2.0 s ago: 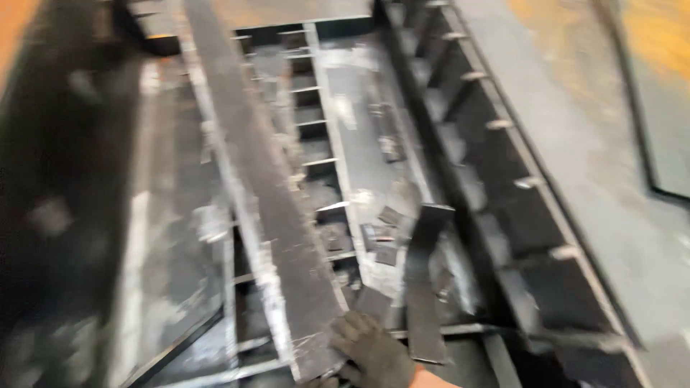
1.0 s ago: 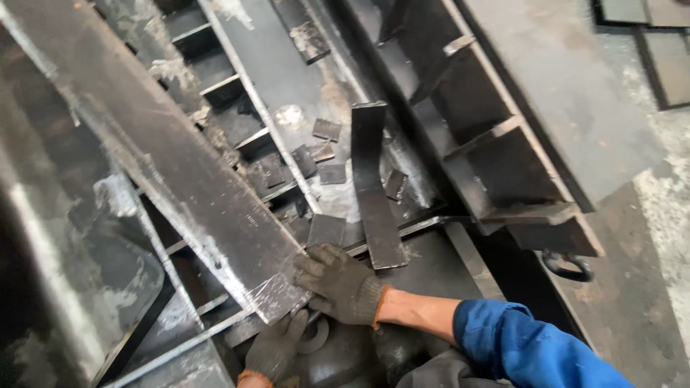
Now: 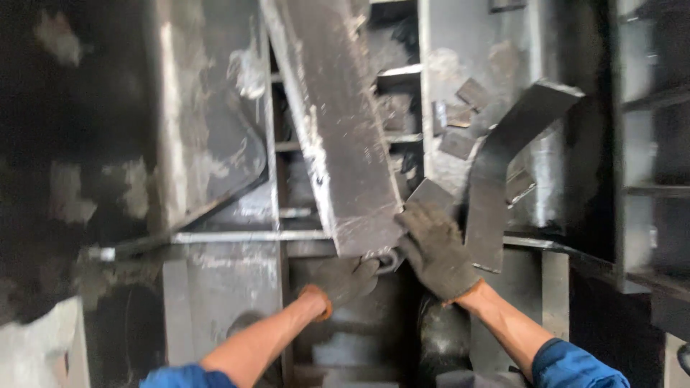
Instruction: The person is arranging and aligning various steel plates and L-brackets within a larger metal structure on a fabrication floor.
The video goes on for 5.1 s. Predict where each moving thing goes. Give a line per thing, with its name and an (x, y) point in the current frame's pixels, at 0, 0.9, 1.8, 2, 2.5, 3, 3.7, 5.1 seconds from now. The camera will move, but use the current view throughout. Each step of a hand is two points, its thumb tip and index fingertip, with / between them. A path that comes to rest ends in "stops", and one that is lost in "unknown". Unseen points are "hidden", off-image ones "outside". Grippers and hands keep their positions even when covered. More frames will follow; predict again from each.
long ribbed steel plate: (334, 102) (312, 106) stops
left hand: (375, 265)/(364, 271) (261, 255)/(258, 252) (275, 271)/(270, 271) (276, 270)/(268, 271) (295, 274)/(287, 274) (302, 287)/(300, 276) (291, 271)/(282, 276) (290, 273)/(277, 283)
right hand: (401, 243)/(402, 214) (396, 251)/(398, 222) (381, 255)/(387, 224) (348, 280)/(353, 241) (347, 254)/(338, 242) (351, 268)/(340, 246) (363, 275)/(350, 251) (364, 274)/(349, 251)

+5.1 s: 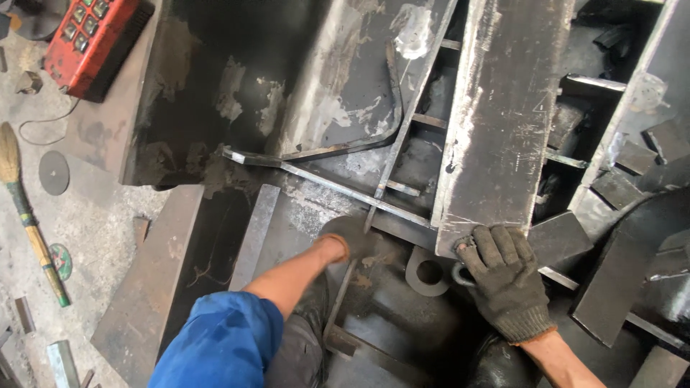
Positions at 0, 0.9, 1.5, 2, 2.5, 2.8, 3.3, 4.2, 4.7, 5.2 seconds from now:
long ribbed steel plate: (512, 102) (512, 102) (512, 102) (512, 102) (512, 102) (512, 102) (523, 56) outside outside (502, 38)
left hand: (378, 237)/(358, 241) (376, 199)/(352, 215) (424, 186)/(398, 198) (446, 165)/(428, 170) (433, 132)/(422, 133) (430, 137)/(414, 143) (457, 144)/(429, 153) (441, 177)/(430, 157) (435, 193)/(429, 161) (430, 193)/(415, 161)
right hand: (466, 272)/(462, 243) (470, 277)/(464, 246) (472, 275)/(468, 244) (478, 274)/(471, 245) (474, 274)/(473, 246) (476, 270)/(472, 245) (477, 276)/(474, 247) (489, 265)/(490, 250) (487, 279)/(492, 238) outside

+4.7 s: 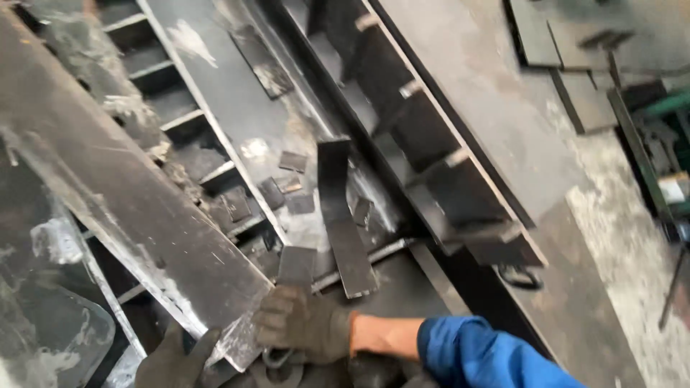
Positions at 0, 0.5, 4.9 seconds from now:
long ribbed steel plate: (108, 194) (141, 208) (57, 223)
left hand: (214, 336)/(192, 314) (220, 332)/(191, 318) (241, 314)/(219, 311)
right hand: (287, 364)/(257, 338) (375, 237)/(374, 231) unknown

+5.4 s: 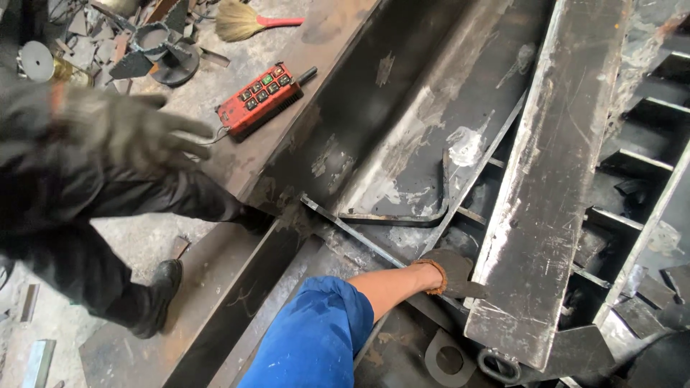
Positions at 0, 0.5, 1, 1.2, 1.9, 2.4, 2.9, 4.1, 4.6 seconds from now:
long ribbed steel plate: (561, 156) (556, 154) (560, 148) (560, 146) (568, 151) (561, 152) (579, 143) (670, 181) outside
flat rectangular steel plate: (576, 354) (576, 354) (576, 354) (576, 354) (576, 354) (576, 354) (576, 354) (576, 354) outside
left hand: (484, 296)/(459, 276) (481, 299)/(454, 282) (484, 315)/(454, 282) (484, 318)/(455, 283) (500, 290)/(461, 283) (507, 268)/(481, 260) (529, 281)/(494, 277) (642, 324)/(600, 292) (628, 373)/(632, 334)

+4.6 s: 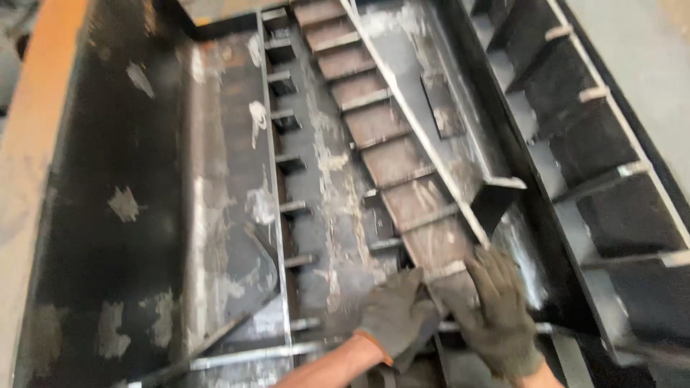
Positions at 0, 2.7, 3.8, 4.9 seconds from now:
long ribbed steel plate: (383, 135) (373, 161) (341, 175) (326, 180)
flat rectangular steel plate: (415, 343) hidden (327, 268) (327, 268)
bent steel L-bracket: (253, 313) (253, 313) (253, 313) (216, 329)
right hand: (442, 297)/(474, 264) (442, 230)/(464, 240) (415, 254)/(439, 265) (413, 254)/(440, 262)

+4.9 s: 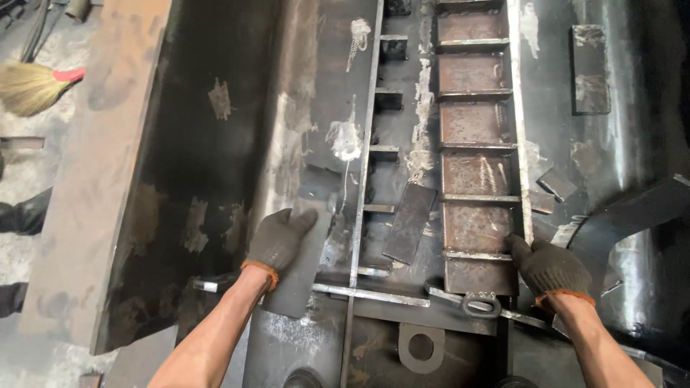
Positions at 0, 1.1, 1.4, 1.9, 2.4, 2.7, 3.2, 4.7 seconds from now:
long ribbed steel plate: (480, 135) (489, 144) (462, 158) stops
bent steel L-bracket: (302, 248) (274, 275) (300, 323) (342, 323) (343, 323) (340, 323) (339, 323) (345, 319)
left hand: (313, 212)/(299, 218) (255, 267)/(281, 267) (286, 304)/(306, 323) (346, 346)/(349, 338) (347, 344)/(349, 340) (350, 332)/(348, 325) (350, 331)/(345, 322) (347, 331)/(351, 328)
right hand: (512, 238)/(532, 254) (530, 246)/(549, 261) (506, 229)/(527, 228) (330, 295)/(344, 264) (333, 311)/(348, 275) (333, 304)/(346, 287) (340, 307)/(351, 286) (388, 258)/(385, 250)

